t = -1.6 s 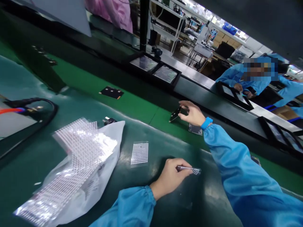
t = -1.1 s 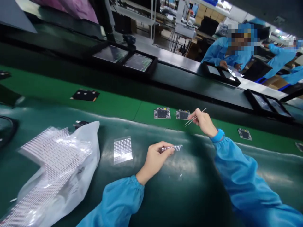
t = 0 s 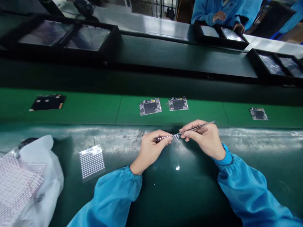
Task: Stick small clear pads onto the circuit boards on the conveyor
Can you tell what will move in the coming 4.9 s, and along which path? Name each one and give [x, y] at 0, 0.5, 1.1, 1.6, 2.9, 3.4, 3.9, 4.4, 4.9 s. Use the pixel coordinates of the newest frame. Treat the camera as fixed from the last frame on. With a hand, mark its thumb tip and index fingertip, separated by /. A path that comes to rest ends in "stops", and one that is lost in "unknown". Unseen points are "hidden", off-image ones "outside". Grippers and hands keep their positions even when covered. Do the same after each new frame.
metal tweezers: [195, 128] [194, 127] [194, 127] [193, 127] [209, 95] [212, 97] [213, 102] [191, 124] [191, 124]
right hand: [182, 132]/[184, 135] [182, 131]/[182, 135] [182, 131]/[182, 136] [181, 131]/[183, 137] [198, 97]/[199, 97] [201, 98]/[203, 99] [201, 105]/[202, 104] [178, 130]/[183, 137] [179, 130]/[181, 135]

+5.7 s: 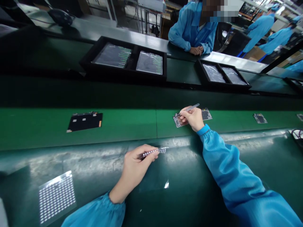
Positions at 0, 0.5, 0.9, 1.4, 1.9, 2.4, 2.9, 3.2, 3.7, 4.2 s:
metal tweezers: [189, 109] [193, 111] [199, 113] [198, 113] [202, 112] [206, 113] [209, 113] [212, 113] [199, 120] [148, 119]
black circuit board: [85, 122] [85, 122] [85, 122] [85, 122] [85, 122] [85, 122] [85, 122] [85, 122] [85, 122] [123, 123]
right hand: [180, 112]/[181, 112] [183, 114]/[185, 114] [190, 113]/[192, 113] [191, 113]/[192, 114] [194, 113]/[195, 113] [198, 113]/[199, 114] [201, 112]/[202, 114] [202, 113]/[203, 114] [206, 122]/[200, 116] [143, 126]/[141, 111]

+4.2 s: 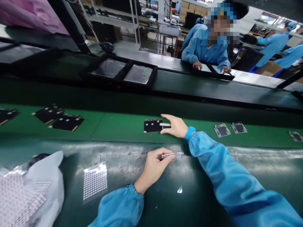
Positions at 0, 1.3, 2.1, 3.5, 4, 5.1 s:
metal tweezers: [165, 125] [198, 142] [192, 145] [199, 117] [203, 119] [161, 118]
black circuit board: [153, 125] [194, 125] stops
right hand: [161, 131]/[160, 118] [188, 148]/[189, 144] [180, 150]/[182, 151] [190, 118]/[194, 118] [193, 119]/[196, 119] [158, 119]/[160, 120]

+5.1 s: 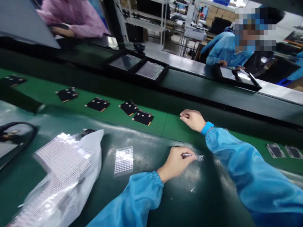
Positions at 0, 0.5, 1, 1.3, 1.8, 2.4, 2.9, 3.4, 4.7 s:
metal tweezers: [183, 117] [165, 118] [190, 109] [148, 111] [168, 109] [188, 109] [226, 124] [222, 149] [228, 128]
black circuit board: [143, 118] [154, 119] [190, 132] stops
black circuit board: [129, 108] [129, 108] [129, 108] [136, 111] [152, 115] [182, 117] [183, 126] stops
right hand: [180, 117]/[181, 119] [164, 127]/[162, 115] [185, 118]/[183, 108] [144, 118]/[150, 111] [166, 117]/[166, 109] [186, 119]/[181, 107] [224, 118]/[213, 128] [212, 153]/[212, 150] [219, 126]/[223, 127]

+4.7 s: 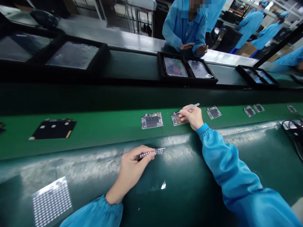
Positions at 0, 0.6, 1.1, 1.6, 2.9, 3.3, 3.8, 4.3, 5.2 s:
metal tweezers: [188, 109] [190, 109] [195, 111] [169, 140] [182, 109] [184, 109] [188, 110] [187, 112] [139, 128]
black circuit board: [54, 129] [54, 129] [54, 129] [54, 129] [54, 129] [54, 129] [54, 129] [54, 129] [129, 122]
right hand: [179, 110]/[184, 110] [182, 111]/[186, 110] [186, 111]/[190, 111] [157, 150]/[158, 149] [173, 110]/[177, 111] [175, 111]/[179, 110] [180, 111]/[183, 110] [188, 114]/[183, 112] [135, 134]/[132, 115]

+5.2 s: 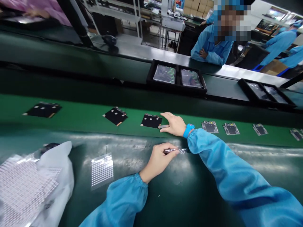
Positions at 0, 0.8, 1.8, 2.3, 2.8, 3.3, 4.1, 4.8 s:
metal tweezers: [164, 127] [143, 116] [192, 114] [195, 141] [192, 140] [209, 115] [206, 113] [213, 114]
black circuit board: [151, 121] hidden [190, 121] stops
right hand: [160, 131]/[160, 115] [139, 120]/[142, 112] [185, 102]/[179, 117] [183, 147]/[185, 146] [179, 145]/[182, 147] [199, 115]/[203, 117] [197, 113]/[200, 114] [203, 114]/[206, 115]

